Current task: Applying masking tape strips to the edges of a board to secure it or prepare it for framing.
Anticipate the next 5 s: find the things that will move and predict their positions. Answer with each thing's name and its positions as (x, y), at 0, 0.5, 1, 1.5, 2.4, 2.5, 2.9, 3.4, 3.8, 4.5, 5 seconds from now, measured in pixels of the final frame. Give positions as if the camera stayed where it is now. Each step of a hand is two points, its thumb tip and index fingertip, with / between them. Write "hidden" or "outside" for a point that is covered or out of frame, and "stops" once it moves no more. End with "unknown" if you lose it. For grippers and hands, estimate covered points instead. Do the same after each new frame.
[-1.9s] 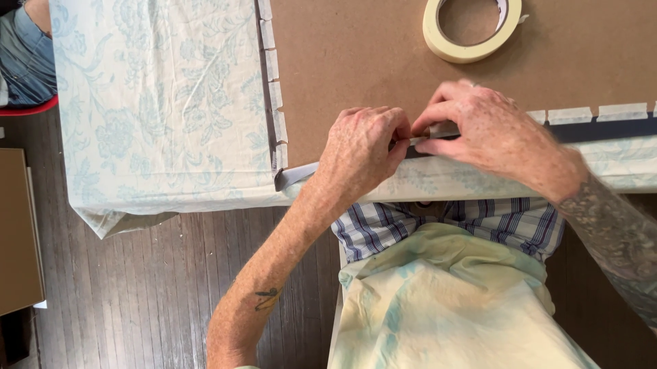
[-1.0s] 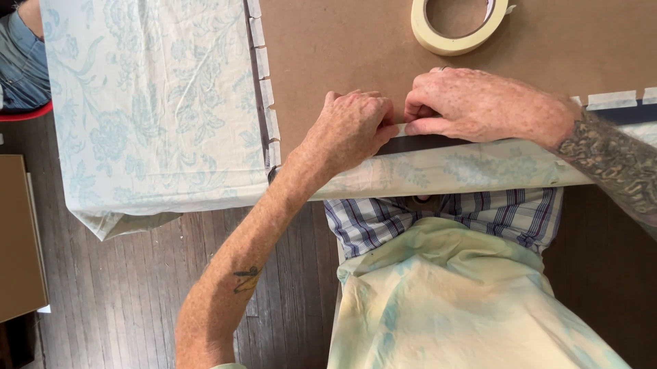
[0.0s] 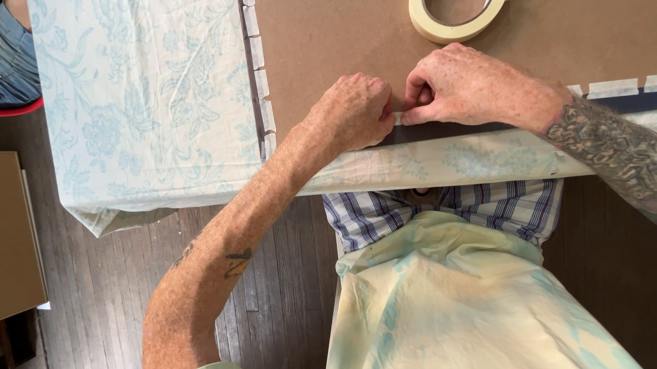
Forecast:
roll of masking tape: (457, 4) (457, 4) (457, 4) (457, 4) (457, 4) (457, 4) (457, 4) (457, 4) (457, 4) outside outside
strip of masking tape: hidden hidden hidden hidden hidden hidden hidden hidden hidden (541, 17) (589, 13)
dark-bordered paper print: (413, 133) (412, 132) (411, 135) (411, 131) (409, 135) (411, 134) (426, 135) stops
left hand: (385, 115)/(370, 119) (388, 117)/(377, 118) (390, 124)/(366, 108) (394, 144)/(387, 113) (398, 169)/(387, 116) (395, 165)/(387, 116) (399, 118)/(400, 58) (443, 175)/(427, 109) (416, 128)/(412, 63) (508, 28)/outside (554, 14)/(552, 10)
right hand: (402, 122)/(420, 116) (402, 122)/(419, 115) (414, 118)/(422, 100) (428, 116)/(420, 94) (432, 137)/(410, 114) (439, 121)/(420, 107) (521, 50)/outside (515, 39)/outside (531, 28)/outside (563, 24)/outside (557, 24)/outside

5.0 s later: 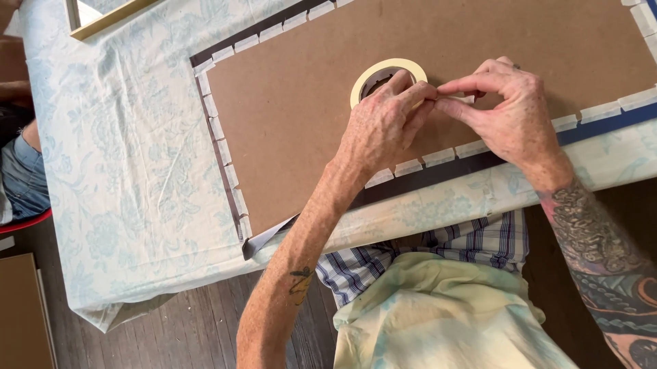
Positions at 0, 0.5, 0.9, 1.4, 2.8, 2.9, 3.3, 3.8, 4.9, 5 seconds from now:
roll of masking tape: (389, 90) (412, 75) (397, 76) (383, 125) stops
strip of masking tape: (458, 98) (451, 95) (416, 171) (318, 206) (312, 207) (312, 207) (315, 206) stops
dark-bordered paper print: (388, 189) (388, 189) (388, 189) (331, 205) (346, 200) stops
left hand: (432, 103)/(432, 99) (436, 83)/(437, 83) (437, 99)/(440, 42) (320, 221)/(308, 201) (300, 207)/(300, 198) (300, 208)/(300, 198) (303, 208)/(302, 197) (308, 208)/(303, 196) (315, 207)/(308, 207) (314, 205)/(308, 207)
right hand: (439, 107)/(442, 88) (446, 98)/(459, 92) (411, 184)/(405, 164) (324, 206)/(323, 199) (316, 205)/(327, 199) (316, 205)/(327, 199) (319, 205)/(329, 198) stops

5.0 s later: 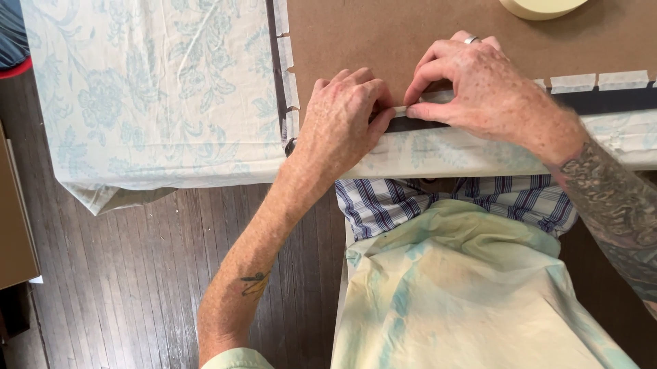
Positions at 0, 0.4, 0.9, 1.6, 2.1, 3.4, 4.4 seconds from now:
left hand: (393, 109)/(383, 112) (389, 109)/(383, 114) (393, 112)/(381, 116) (387, 107)/(373, 114) (385, 105)/(371, 110) (379, 106)/(371, 104) (388, 104)/(356, 85)
right hand: (409, 112)/(411, 110) (405, 116)/(412, 113) (410, 104)/(408, 107) (401, 109)/(417, 109) (400, 109)/(415, 107) (396, 112)/(419, 106) (410, 105)/(417, 87)

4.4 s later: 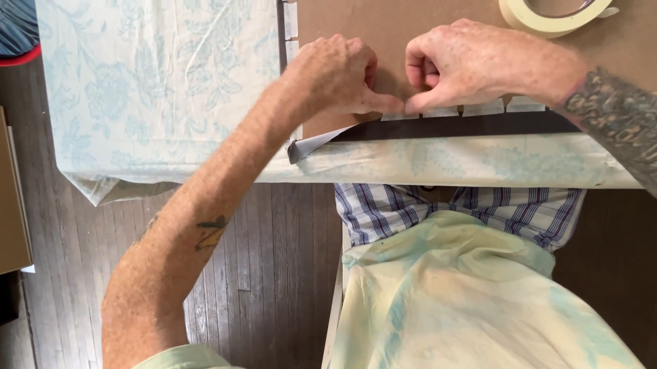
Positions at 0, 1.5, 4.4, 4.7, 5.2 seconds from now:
dark-bordered paper print: (409, 128) (421, 130) (401, 130) (410, 130) (390, 130)
left hand: (395, 109)/(364, 89) (420, 173)/(398, 114) (270, 169)/(265, 127) (288, 162)/(278, 155) (272, 154)/(263, 155)
right hand: (417, 111)/(424, 94) (439, 116)/(440, 111) (524, 98)/(518, 88) (330, 165)/(302, 143) (302, 154)/(282, 137)

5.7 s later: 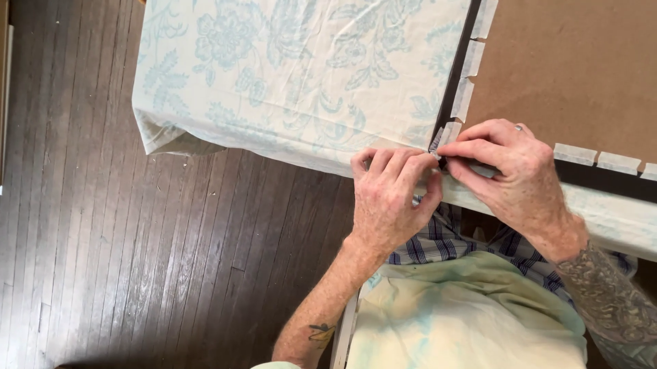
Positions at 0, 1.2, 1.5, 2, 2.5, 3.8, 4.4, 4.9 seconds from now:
dark-bordered paper print: (573, 174) (588, 177) (586, 175) (588, 176) (585, 177) (579, 167) outside outside
left hand: (431, 167)/(433, 163) (444, 154)/(434, 149) (444, 149)/(438, 151) (442, 157)/(437, 154) (428, 148)/(444, 130) (510, 134)/(573, 116) outside outside
right hand: (447, 157)/(443, 151) (458, 167)/(457, 123) (455, 154)/(457, 152) (455, 166)/(462, 164) (446, 146)/(447, 130) unknown

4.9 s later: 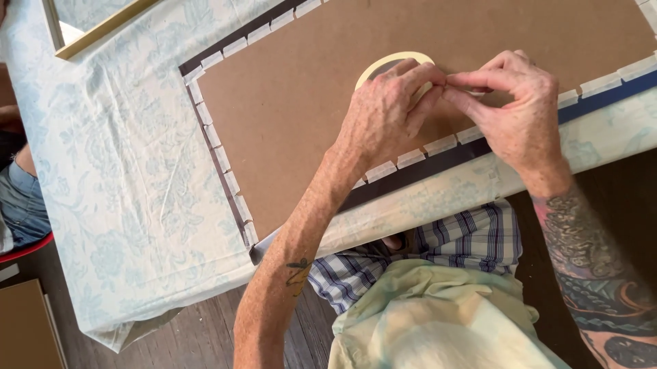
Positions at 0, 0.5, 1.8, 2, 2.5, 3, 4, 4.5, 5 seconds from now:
roll of masking tape: (396, 78) (414, 82) (364, 117) stops
strip of masking tape: (462, 88) (454, 87) (285, 222) (282, 219) (283, 223) (282, 222) (290, 217) stops
dark-bordered paper print: (387, 184) (387, 184) (304, 219) (305, 218) (306, 219) (308, 219) (301, 223) (310, 218) (307, 220)
left hand: (440, 87)/(442, 85) (437, 69)/(437, 73) (270, 238)/(270, 226) (266, 232)/(264, 231) (265, 232)/(265, 231) (266, 232)/(265, 230) (267, 231)/(265, 229) (268, 232)/(266, 229) (280, 229)/(277, 225)
right hand: (445, 95)/(453, 75) (443, 91)/(460, 89) (288, 226)/(278, 206) (280, 223)/(282, 208) (278, 224)/(283, 209) (280, 225)/(286, 209) (283, 219)/(289, 207) (302, 211)/(297, 188) (298, 222)/(294, 203)

